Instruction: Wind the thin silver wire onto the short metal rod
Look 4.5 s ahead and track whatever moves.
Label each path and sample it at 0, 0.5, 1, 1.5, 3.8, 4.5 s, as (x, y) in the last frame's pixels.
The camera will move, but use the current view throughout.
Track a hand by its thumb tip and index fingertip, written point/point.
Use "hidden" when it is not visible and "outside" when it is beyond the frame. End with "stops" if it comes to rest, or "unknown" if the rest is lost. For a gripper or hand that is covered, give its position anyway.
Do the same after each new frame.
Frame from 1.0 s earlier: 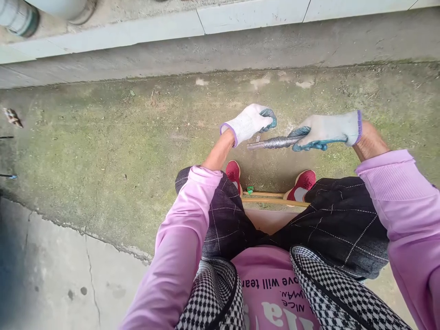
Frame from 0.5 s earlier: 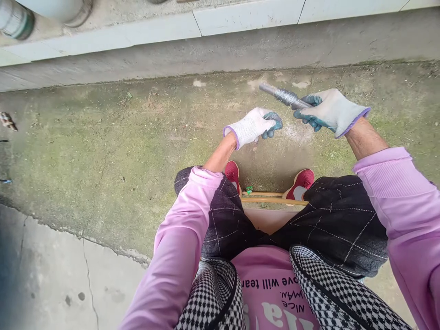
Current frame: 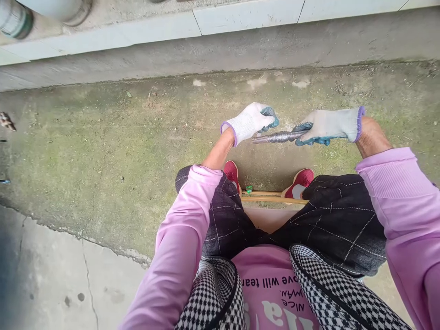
short metal rod wound with silver wire: (282, 137) (285, 103) (287, 121) (280, 133) (290, 87) (289, 90)
left hand: (270, 124)/(271, 124) (272, 115)/(271, 118) (275, 127)/(275, 126) (267, 123)/(269, 124) (273, 120)/(273, 117) (276, 121)/(278, 119)
right hand: (292, 146)/(297, 144) (290, 125)/(288, 120) (299, 129)/(302, 130) (290, 146)/(293, 141) (288, 114)/(292, 109) (291, 114)/(290, 110)

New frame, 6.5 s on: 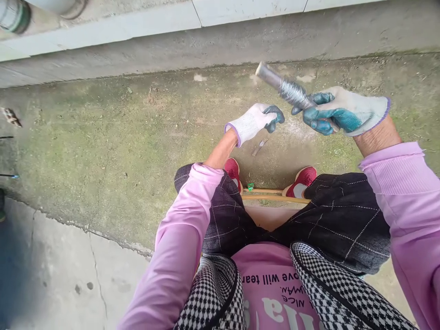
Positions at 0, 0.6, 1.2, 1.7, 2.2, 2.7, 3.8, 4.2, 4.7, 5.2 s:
short metal rod wound with silver wire: (295, 94) (293, 85) (291, 114) (282, 136) (292, 89) (282, 131) (281, 139) (288, 108) (293, 94) (288, 94)
thin small stick spool: (260, 147) (251, 147) (254, 144) (255, 146) (256, 148) (252, 141) (260, 136) (262, 134) (255, 142) (257, 140)
left hand: (276, 117)/(279, 121) (279, 120)/(279, 121) (272, 123)/(274, 121) (267, 123)/(269, 123) (278, 117)/(283, 114) (270, 124)/(272, 126) (267, 131)/(267, 133) (271, 118)/(278, 117) (274, 94)/(281, 105) (283, 92)/(278, 105)
right hand: (293, 122)/(296, 117) (295, 111)/(294, 108) (304, 125)/(306, 124) (293, 147)/(298, 142) (286, 115)/(291, 108) (294, 146)/(295, 138) (296, 145)/(297, 144) (299, 121)/(300, 124) (300, 112)/(299, 114) (291, 116)/(291, 114)

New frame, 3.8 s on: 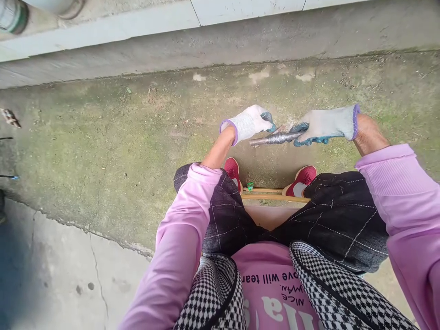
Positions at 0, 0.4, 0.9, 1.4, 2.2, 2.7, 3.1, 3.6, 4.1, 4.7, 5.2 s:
short metal rod wound with silver wire: (280, 138) (287, 107) (291, 93) (287, 93) (281, 96) (281, 99) (280, 104) (290, 86) (283, 131) (289, 109) (291, 88)
left hand: (266, 130)/(266, 133) (270, 117)/(277, 116) (273, 93)/(280, 104) (282, 91)/(277, 105) (267, 106)/(269, 108) (271, 113)/(274, 110) unknown
right hand: (295, 144)/(296, 144) (298, 120)/(299, 123) (299, 112)/(298, 113) (289, 115)/(289, 113) (281, 116)/(287, 117) (288, 118)/(294, 121) (280, 122)/(290, 123) (285, 107)/(290, 106) (293, 145)/(294, 141) (295, 134)/(296, 127) (297, 113)/(295, 109)

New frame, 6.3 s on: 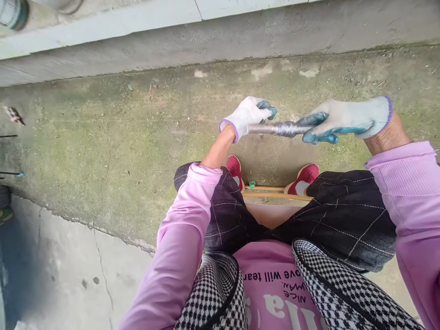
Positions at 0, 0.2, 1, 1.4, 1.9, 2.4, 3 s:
short metal rod wound with silver wire: (287, 129) (287, 130) (281, 139) (291, 90) (294, 83) (317, 59) (322, 54)
thin small stick spool: hidden hidden (257, 134) (262, 132) (264, 139) (258, 135) (260, 143)
left hand: (272, 113)/(270, 116) (273, 117)/(270, 119) (269, 120)/(271, 123) (277, 116)/(280, 115) (285, 114)/(281, 117) (284, 101)/(284, 112) (281, 93)/(276, 103)
right hand: (295, 145)/(302, 136) (298, 138)/(306, 134) (291, 146)/(300, 142) (297, 111)/(293, 109) (297, 106)/(297, 101) (306, 93)/(310, 84) (308, 85)/(315, 82)

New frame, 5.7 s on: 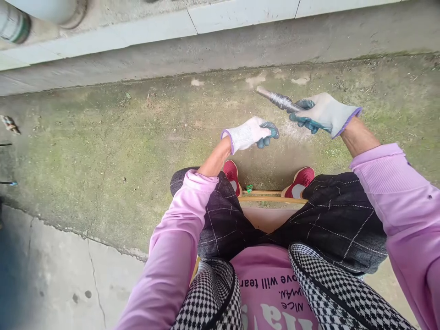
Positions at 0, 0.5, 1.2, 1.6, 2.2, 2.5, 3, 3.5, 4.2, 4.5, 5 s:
short metal rod wound with silver wire: (283, 103) (277, 142) (275, 138) (279, 106) (278, 142) (282, 97) (277, 138) (285, 92) (284, 131) (281, 98) (279, 136)
thin small stick spool: hidden hidden hidden (241, 141) (248, 144) (251, 145) (249, 144) (247, 142) (245, 147) (245, 150) (245, 144)
right hand: (290, 121)/(292, 119) (289, 150)/(295, 145) (287, 152)/(292, 145) (288, 125)/(288, 122) (293, 148)/(298, 145) (287, 120)/(287, 118) (291, 150)/(297, 144) (288, 117)/(288, 114) (299, 137)/(305, 137) (286, 121)/(281, 118) (295, 141)/(300, 142)

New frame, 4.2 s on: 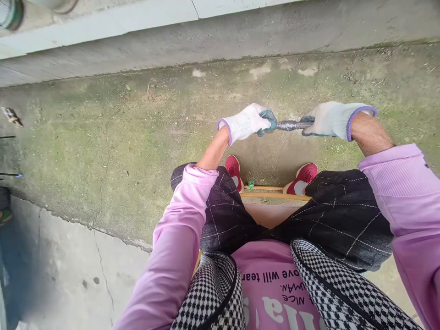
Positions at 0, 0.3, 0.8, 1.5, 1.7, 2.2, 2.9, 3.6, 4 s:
short metal rod wound with silver wire: (289, 126) (287, 90) (283, 131) (284, 120) (287, 126) (286, 94) (283, 93) (289, 79) (287, 95)
left hand: (266, 128)/(272, 129) (270, 121)/(274, 124) (272, 124)/(266, 128) (269, 113)/(269, 119) (272, 121)/(273, 124) (280, 109)/(278, 111) (292, 99)/(282, 104) (273, 102)/(281, 105) (277, 104)/(275, 110)
right hand: (304, 132)/(311, 132) (291, 115)/(286, 111) (299, 137)/(305, 137) (294, 140)/(297, 134) (301, 135)/(307, 133) (282, 115)/(294, 117) (280, 109)/(275, 95) (282, 94)/(289, 94) (277, 102)/(290, 112)

